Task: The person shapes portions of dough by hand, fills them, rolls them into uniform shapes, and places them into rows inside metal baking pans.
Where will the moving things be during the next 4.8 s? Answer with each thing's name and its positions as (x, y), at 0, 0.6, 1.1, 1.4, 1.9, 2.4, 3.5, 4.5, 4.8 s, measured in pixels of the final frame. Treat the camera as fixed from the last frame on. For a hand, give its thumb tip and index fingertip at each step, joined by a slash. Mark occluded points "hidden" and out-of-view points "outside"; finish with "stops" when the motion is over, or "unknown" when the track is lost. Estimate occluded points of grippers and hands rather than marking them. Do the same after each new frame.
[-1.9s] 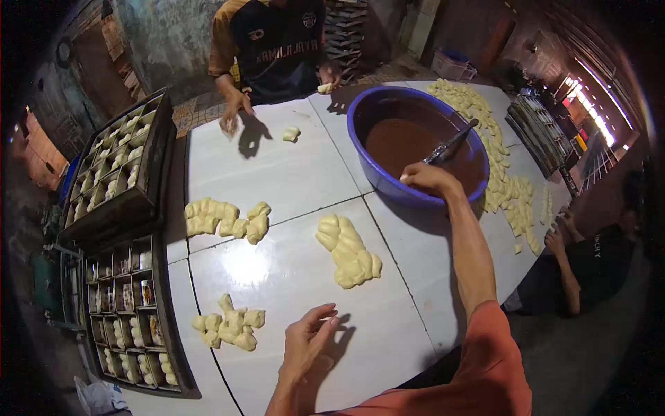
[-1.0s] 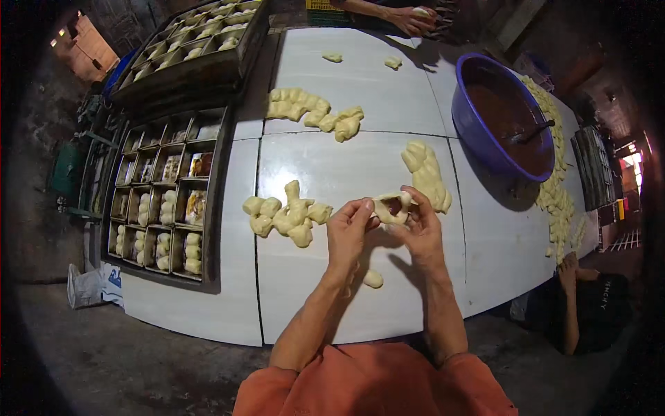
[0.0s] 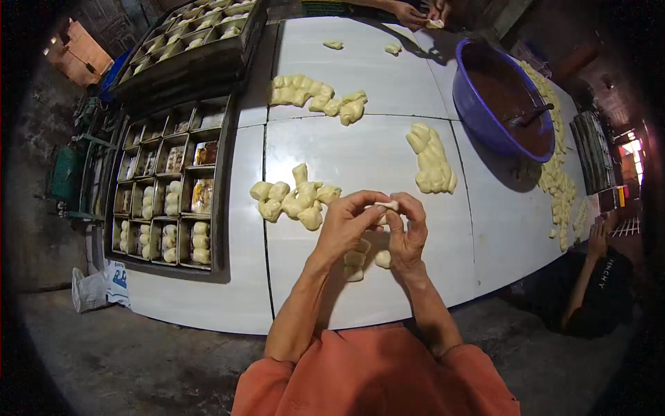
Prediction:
pale dough piece: (388, 210) (389, 234) (388, 249) (382, 254) stops
pale dough piece: (327, 193) (327, 193) (327, 193) (327, 193) (349, 193) (393, 208) (501, 125) (407, 188) (390, 191)
left hand: (380, 208)/(385, 202) (381, 225)/(382, 226) (356, 285)/(356, 240) (355, 279)/(353, 242) (313, 211)/(303, 195) (389, 211)/(382, 209) (423, 193)/(416, 184) (390, 188)/(394, 186) (387, 194)/(385, 190)
right hand: (385, 212)/(393, 201) (394, 243)/(395, 230) (383, 265)/(385, 238) (378, 271)/(381, 244) (349, 197)/(347, 192) (397, 210)/(390, 202) (503, 115)/(500, 119) (417, 189)/(416, 176) (392, 201)/(392, 190)

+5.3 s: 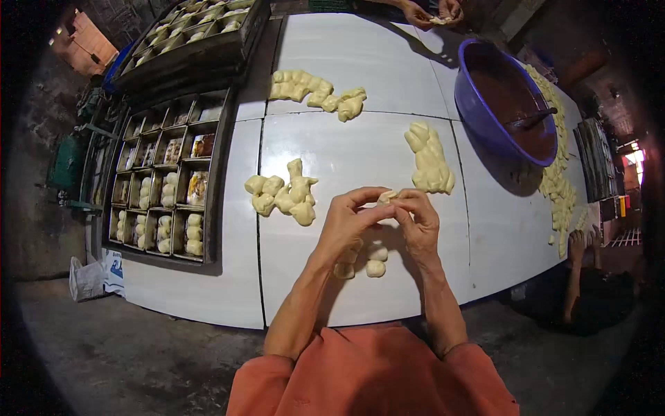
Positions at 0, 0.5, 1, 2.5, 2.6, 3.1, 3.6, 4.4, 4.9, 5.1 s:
pale dough piece: (378, 253) (378, 253) (378, 253) (205, 189) (195, 179) stops
pale dough piece: (389, 200) (387, 220) (380, 240) (206, 176) (194, 170) (199, 175) stops
small dough roll: (375, 268) (375, 268) (375, 268) (203, 197) (194, 189) (198, 196) stops
row of three dough rolls: (347, 260) (347, 260) (350, 255) (125, 210) (115, 196) (135, 192) (133, 190) (125, 189) stops
pale dough piece: hidden hidden hidden hidden hidden hidden hidden (350, 233) (380, 229) (390, 222)
left hand: (386, 201)/(386, 194) (386, 219)/(388, 214) (347, 255)/(338, 219) (132, 224)/(131, 196) (120, 210)/(119, 186) (133, 202)/(135, 177) (128, 200)/(129, 188) (311, 229)/(311, 204) (373, 238)/(371, 224) (386, 224)/(375, 189)
right hand: (388, 215)/(388, 198) (390, 210)/(393, 209) (388, 237)/(385, 232) (210, 205)/(212, 183) (201, 197)/(201, 179) (205, 200)/(205, 179) (211, 193)/(209, 178) (351, 232)/(347, 220) (380, 232)/(382, 224) (388, 225)/(391, 218)

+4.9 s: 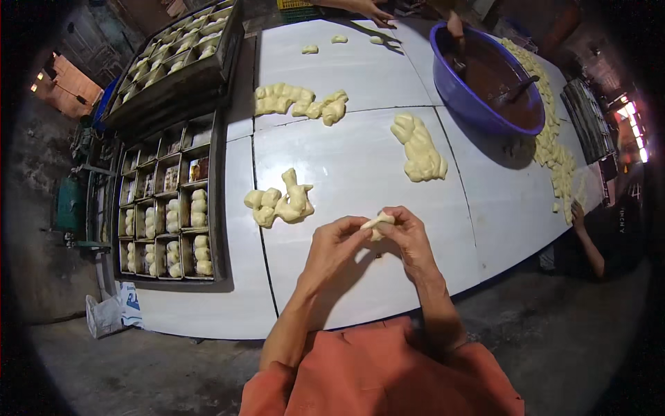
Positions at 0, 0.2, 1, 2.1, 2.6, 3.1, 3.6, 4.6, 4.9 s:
pale dough piece: (378, 224) (387, 215) (483, 104) (384, 183) (296, 215) (275, 229) (300, 239) (324, 255) (324, 255)
pale dough piece: hidden hidden hidden hidden hidden hidden (283, 211) (297, 202) (311, 198)
left hand: (372, 233)/(369, 220) (382, 217)/(366, 185) (369, 215)/(367, 206) (362, 187)/(372, 185) (294, 219)/(296, 211) (277, 230)/(284, 220) (297, 235)/(307, 231) (306, 210)/(289, 200) (297, 210)/(293, 205)
right hand: (379, 226)/(380, 219) (385, 218)/(387, 211) (478, 103)/(478, 104) (397, 173)/(387, 162) (301, 223)/(299, 217) (276, 236)/(279, 233) (299, 225)/(313, 233) (297, 181)/(302, 171) (323, 168)/(325, 159)

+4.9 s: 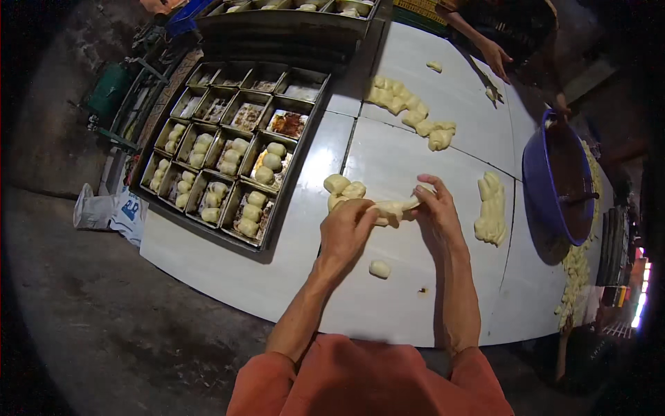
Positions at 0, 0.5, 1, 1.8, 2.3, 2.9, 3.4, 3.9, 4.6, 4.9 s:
pale dough piece: (391, 210) (377, 216) (412, 195) (397, 190) (389, 185) (389, 183) (368, 212) (412, 202) (387, 243) (402, 245)
small dough scrap: hidden hidden hidden (433, 195) (414, 187) (424, 190) (433, 192) stops
left hand: (374, 215)/(370, 208) (372, 224)/(369, 211) (364, 212)/(359, 195) (392, 200)/(391, 179) (384, 186)/(381, 177) (388, 182)/(389, 175) (363, 209)/(373, 201) (346, 239)/(342, 214) (376, 246)/(377, 229) (384, 243)/(360, 204)
right hand: (417, 189)/(420, 181) (382, 229)/(382, 204) (432, 182)/(422, 174) (438, 193)/(437, 186) (413, 189)/(409, 181) (405, 205)/(418, 181) (383, 204)/(373, 186) (414, 195)/(405, 192) (388, 244)/(388, 235) (396, 252)/(401, 240)

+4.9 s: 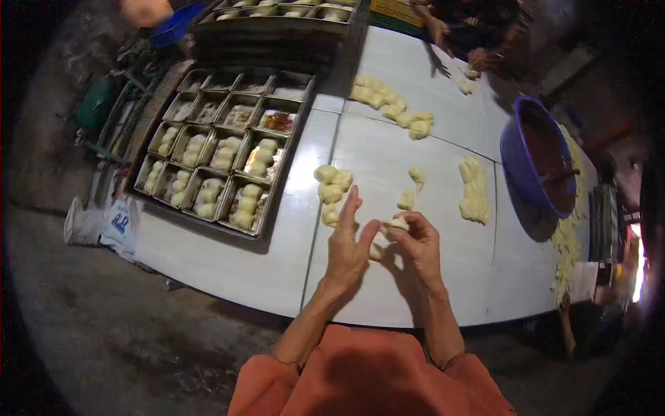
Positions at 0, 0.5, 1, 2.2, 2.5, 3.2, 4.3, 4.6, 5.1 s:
pale dough piece: (396, 225) (441, 257) (432, 275) (541, 177) (470, 204) (389, 204) (378, 237) hidden hidden
pale dough piece: (330, 215) (330, 215) (330, 215) (330, 215) (330, 215) (330, 215) (330, 215) (330, 215) (361, 224)
left hand: (379, 223)/(354, 189) (422, 269)/(408, 227) (329, 226)/(328, 215) (388, 226)/(387, 218) (455, 211)/(461, 210) (388, 198)/(388, 195) (377, 222)/(380, 221) (307, 217)/(308, 209) (363, 237)/(357, 210)
right hand: (391, 231)/(394, 220) (449, 246)/(446, 242) (445, 266)/(440, 266) (546, 163)/(543, 166) (486, 183)/(478, 181) (391, 206)/(388, 201) (386, 241)/(387, 233) (364, 230)/(372, 218) (367, 218)/(361, 213)

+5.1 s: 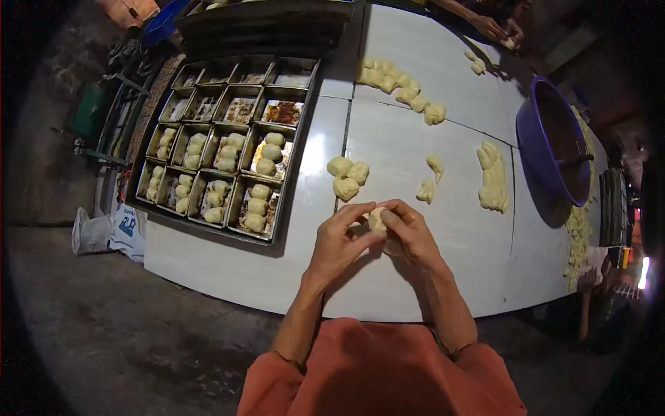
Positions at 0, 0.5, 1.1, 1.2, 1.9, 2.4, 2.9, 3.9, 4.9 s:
pale dough piece: (377, 219) (391, 217) (438, 213) (453, 212) (562, 165) (549, 163) (485, 189) (414, 206) (412, 218)
left hand: (381, 233)/(372, 204) (391, 226)/(387, 214) (433, 208)/(421, 179) (461, 216)/(449, 181) (468, 216)/(459, 198) (457, 217)/(449, 206) (475, 183)/(482, 189) (415, 190)/(415, 188) (394, 221)/(375, 197)
right hand: (384, 213)/(376, 207) (398, 216)/(393, 206) (433, 214)/(433, 203) (452, 212)/(449, 201) (566, 155)/(563, 155) (545, 151)/(543, 155) (497, 168)/(493, 166) (414, 217)/(415, 196) (417, 220)/(414, 211)

